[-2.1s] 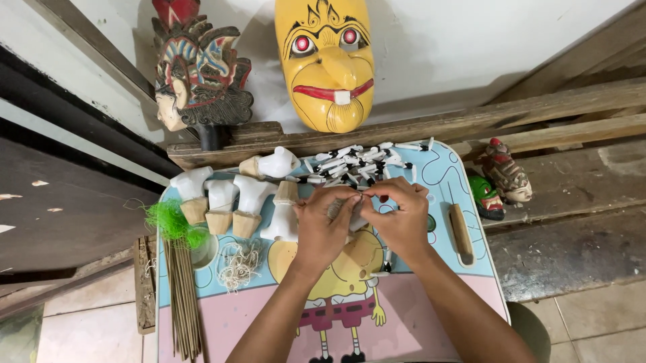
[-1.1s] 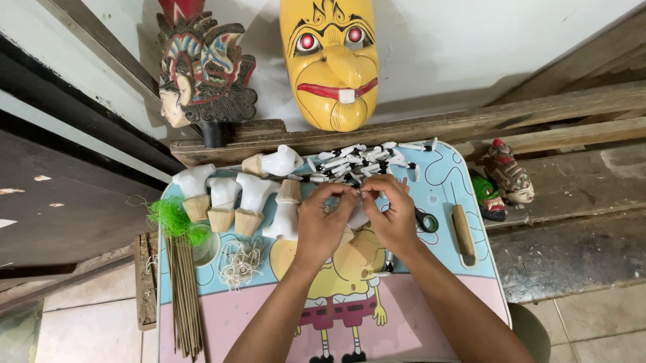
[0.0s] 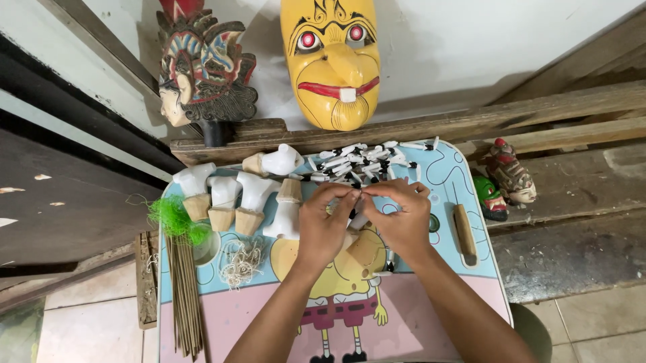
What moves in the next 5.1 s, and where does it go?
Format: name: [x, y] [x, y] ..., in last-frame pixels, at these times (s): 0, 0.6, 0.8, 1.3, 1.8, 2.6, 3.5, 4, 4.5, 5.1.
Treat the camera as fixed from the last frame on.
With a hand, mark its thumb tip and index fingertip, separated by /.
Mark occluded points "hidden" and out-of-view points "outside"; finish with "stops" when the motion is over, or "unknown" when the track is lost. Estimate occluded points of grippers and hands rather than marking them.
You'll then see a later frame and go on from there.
white puppet torso with wooden base: [356, 224] [363, 229] [362, 229] [365, 227] [365, 228] [366, 223] [369, 215] hidden hidden hidden
white and black jointed puppet arm: [352, 215] [356, 217] [357, 217] [356, 216] [358, 218] [363, 200] [355, 203] stops
left hand: [352, 193]/[358, 193] [357, 192]/[360, 194] [359, 193]/[360, 184] [352, 188]/[358, 186] [362, 195]/[361, 186] [368, 206]/[362, 185] [369, 197]/[364, 186] stops
right hand: [364, 196]/[362, 194] [368, 189]/[365, 189] [368, 188]/[364, 187] [368, 188]/[365, 188] [371, 186]/[366, 186] [371, 191]/[370, 186] [374, 190]/[368, 188] [368, 195]/[364, 187] [373, 191]/[370, 185] [375, 188]/[369, 187]

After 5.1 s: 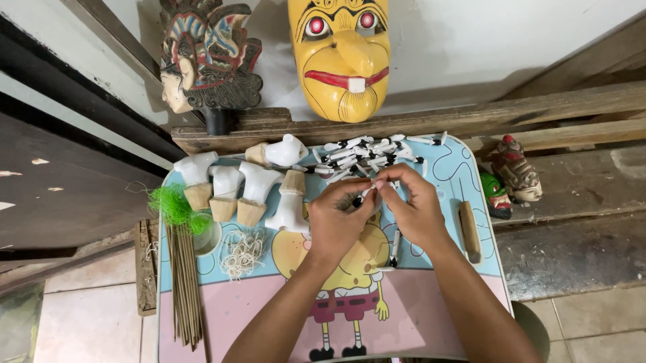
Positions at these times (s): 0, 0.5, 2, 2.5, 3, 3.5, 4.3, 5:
left hand: [373, 191]/[371, 183] [373, 190]/[371, 184] [377, 190]/[373, 185] [374, 188]/[373, 189] [376, 194]/[373, 197] [377, 198]/[372, 197] [365, 181]/[367, 183] [355, 178]/[360, 178]
right hand: [382, 183]/[376, 181] [377, 184]/[374, 182] [377, 183]/[372, 182] [379, 182]/[374, 184] [382, 183]/[377, 189] [377, 184]/[375, 185] [371, 187]/[370, 183] [396, 187]/[392, 179]

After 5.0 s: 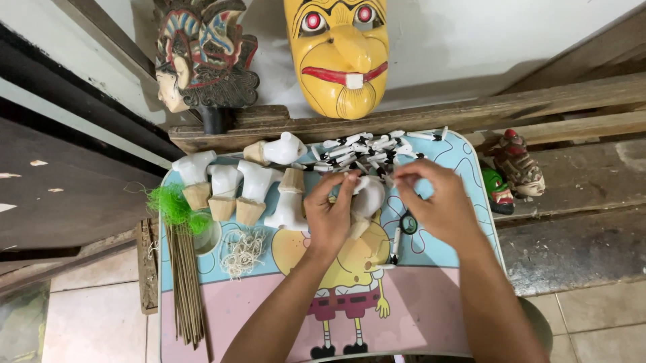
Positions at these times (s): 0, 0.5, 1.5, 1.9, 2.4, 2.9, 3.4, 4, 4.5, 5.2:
black and green scissors: [408, 218] [410, 205] [428, 192] [386, 206] [379, 204] [377, 199] [374, 198] stops
right hand: [395, 184]/[392, 177] [417, 222]/[430, 216] [437, 207]/[427, 201] [395, 217]/[372, 221] [391, 201]/[365, 213] [389, 197]/[362, 207] [387, 196]/[360, 205] [386, 195]/[361, 206] [381, 200]/[359, 202] [379, 198]/[355, 199]

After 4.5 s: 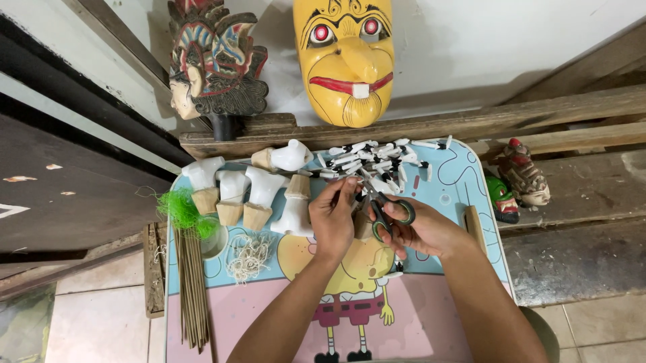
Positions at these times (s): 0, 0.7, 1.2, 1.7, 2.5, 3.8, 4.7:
white puppet torso with wooden base: [367, 214] [374, 205] [374, 204] [376, 205] [374, 205] [369, 212] [398, 169]
black and green scissors: [378, 203] [377, 203] [377, 204] [430, 197] [415, 206] hidden [418, 214]
left hand: [350, 179]/[357, 178] [349, 179]/[359, 181] [343, 176]/[353, 178] [344, 179]/[351, 179] [347, 171]/[355, 177] [346, 174]/[346, 177] [348, 179]/[345, 183]
right hand: [387, 205]/[365, 207] [385, 203]/[361, 203] [383, 209]/[364, 214] [420, 215]/[427, 205] [424, 226]/[420, 222] [380, 213]/[371, 184] [400, 181]/[408, 147]

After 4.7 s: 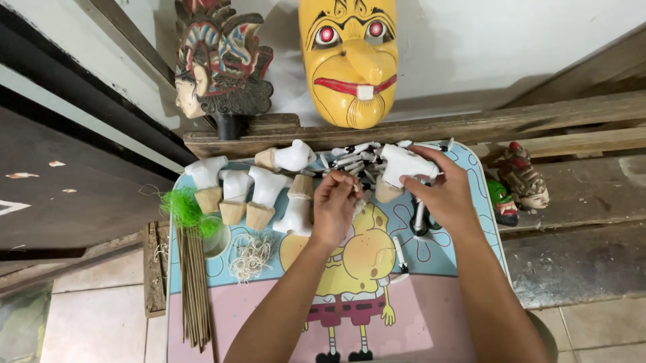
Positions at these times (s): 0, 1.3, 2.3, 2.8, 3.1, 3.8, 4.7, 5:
white puppet torso with wooden base: [400, 170] [389, 176] [414, 164] [415, 163] [411, 168] [411, 172] stops
white and black jointed puppet arm: hidden [385, 217] [386, 181] [386, 180] [384, 179] [385, 182] [385, 180] [390, 180]
left hand: [350, 180]/[347, 183] [373, 187]/[375, 190] [371, 185]/[372, 185] [373, 187]/[374, 186] [373, 188]/[374, 187] [379, 189]/[378, 186] [357, 181]/[359, 185] [358, 181]/[357, 185]
right hand: [401, 182]/[410, 149] [397, 196]/[400, 160] [405, 179]/[442, 140] [405, 179]/[441, 142] [402, 179]/[439, 142] [403, 173]/[439, 153] [409, 175]/[440, 155] [412, 173]/[444, 153]

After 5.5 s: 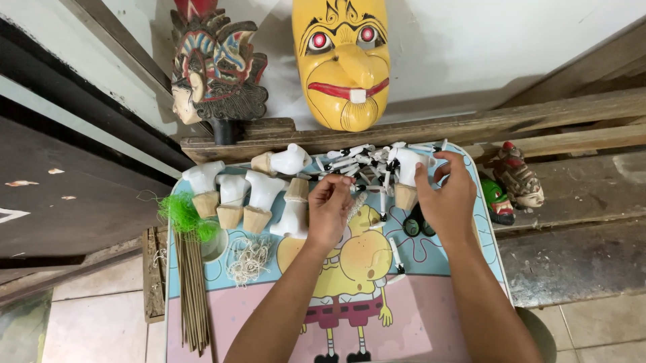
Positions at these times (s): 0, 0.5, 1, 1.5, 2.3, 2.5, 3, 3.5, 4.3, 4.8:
white and black jointed puppet arm: hidden hidden hidden [368, 180] [357, 191] [353, 189] [349, 186] [347, 182] [358, 197] [359, 198]
left hand: [344, 181]/[348, 183] [347, 174]/[357, 179] [344, 199]/[341, 204] [367, 187]/[365, 178] [362, 186]/[359, 184] [355, 183]/[354, 179] [348, 179]/[348, 176] [340, 172]/[343, 171] [345, 173]/[347, 170] [348, 174]/[350, 173]
right hand: [421, 169]/[434, 159] [382, 183]/[383, 180] [371, 191]/[369, 188] [373, 190]/[377, 183] [376, 182]/[378, 179] [373, 187]/[371, 179] [369, 190]/[374, 185] [378, 203]/[387, 196] [375, 225]/[368, 222] [375, 226]/[367, 225]

